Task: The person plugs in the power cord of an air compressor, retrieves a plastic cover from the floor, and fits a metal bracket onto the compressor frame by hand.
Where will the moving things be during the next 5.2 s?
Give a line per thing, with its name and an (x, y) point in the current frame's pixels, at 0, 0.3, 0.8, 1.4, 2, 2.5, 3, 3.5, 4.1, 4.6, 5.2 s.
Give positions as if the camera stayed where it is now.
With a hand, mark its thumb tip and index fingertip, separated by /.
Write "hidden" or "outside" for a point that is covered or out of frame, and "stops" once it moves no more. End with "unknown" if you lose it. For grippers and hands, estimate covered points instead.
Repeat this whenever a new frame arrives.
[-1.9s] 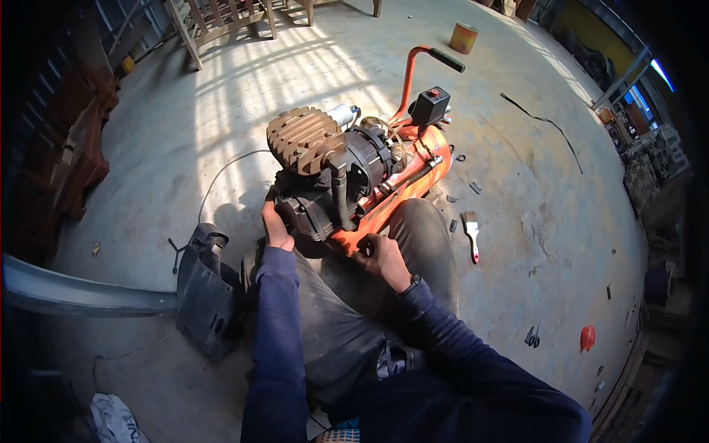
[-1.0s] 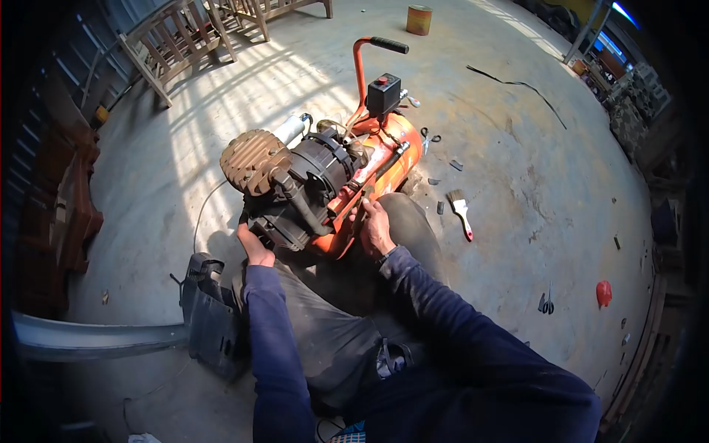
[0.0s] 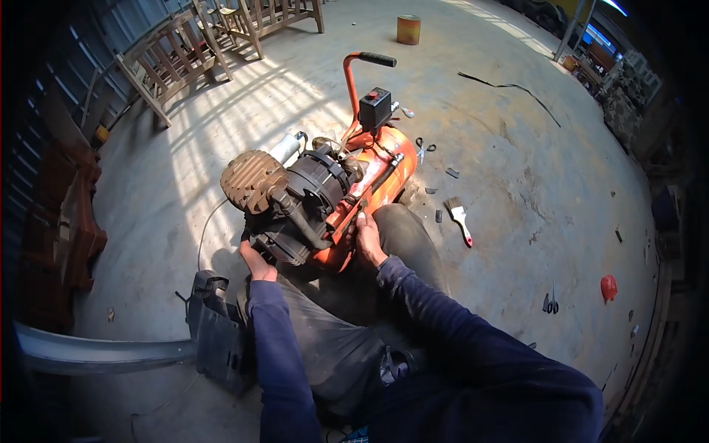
flat metal wrench: (360, 218) (360, 217) (361, 214) (360, 213) (367, 209) (373, 204) (374, 205) (375, 199) (375, 214) (379, 199) (378, 205)
right hand: (357, 213)/(352, 216) (358, 211)/(351, 216) (358, 210)/(350, 219) (356, 209)/(349, 218) (378, 191)/(378, 188) (371, 191)/(367, 204) (364, 197)/(362, 207) stops

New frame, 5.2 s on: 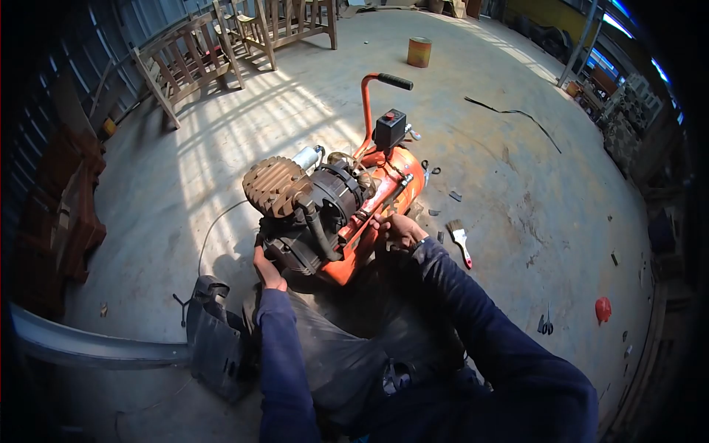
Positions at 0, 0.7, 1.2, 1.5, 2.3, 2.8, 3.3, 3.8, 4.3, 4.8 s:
flat metal wrench: (388, 221) (385, 219) (383, 210) (385, 214) (374, 222) (387, 210) (386, 235) (385, 231) (385, 236) (391, 216)

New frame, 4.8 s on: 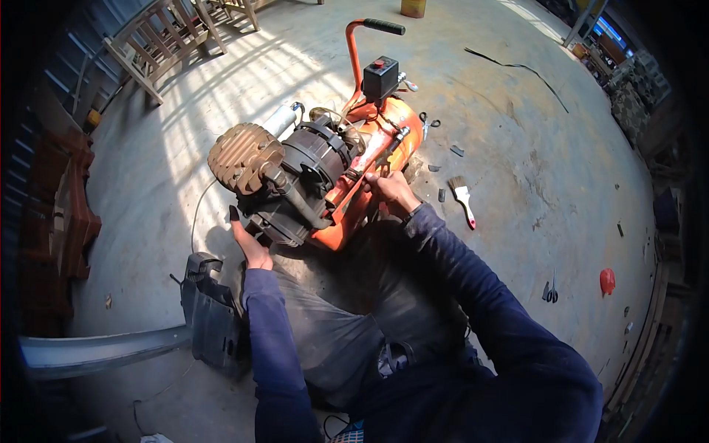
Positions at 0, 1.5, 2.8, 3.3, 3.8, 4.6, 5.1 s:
flat metal wrench: (384, 176) (380, 200) (382, 182) (385, 176) (392, 183) (372, 202) (365, 197)
left hand: (230, 210)/(248, 203) (228, 200)/(247, 191) (262, 145)/(265, 133) (259, 158)/(256, 143) unknown
right hand: (369, 177)/(365, 183) (372, 176)/(368, 182) (367, 171)/(366, 181) (367, 171)/(367, 183) (380, 173)/(381, 181) (370, 189)/(367, 194) (365, 186)/(363, 188)

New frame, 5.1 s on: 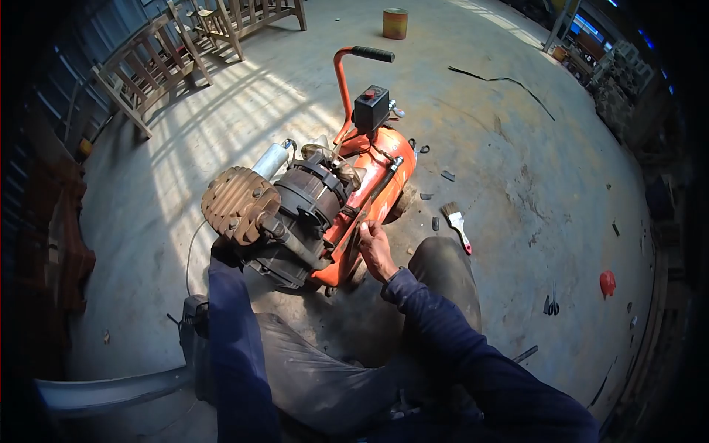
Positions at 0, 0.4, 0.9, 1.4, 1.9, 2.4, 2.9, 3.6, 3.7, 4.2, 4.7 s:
flat metal wrench: (362, 235) (375, 217) (380, 206) (350, 240) (382, 204) (344, 244) (386, 207) (368, 233) (369, 228) (375, 216) (400, 225)
left hand: (236, 210)/(240, 197) (242, 207)/(246, 189) (249, 212)/(253, 195) (249, 210)/(255, 194) (261, 209)/(271, 195) (238, 209)/(238, 198) (255, 198)/(262, 183) (256, 207)/(262, 190) (249, 205)/(256, 189) (250, 208)/(258, 191) (268, 210)/(270, 200)
right hand: (362, 223)/(359, 225) (364, 220)/(364, 218) (381, 214)/(393, 200) (359, 246)/(348, 228) (400, 203)/(391, 197) (353, 247)/(339, 245) (400, 205)/(387, 202) (374, 221)/(377, 226) (370, 216)/(367, 223) (362, 204)/(361, 214) (393, 228)/(393, 213)

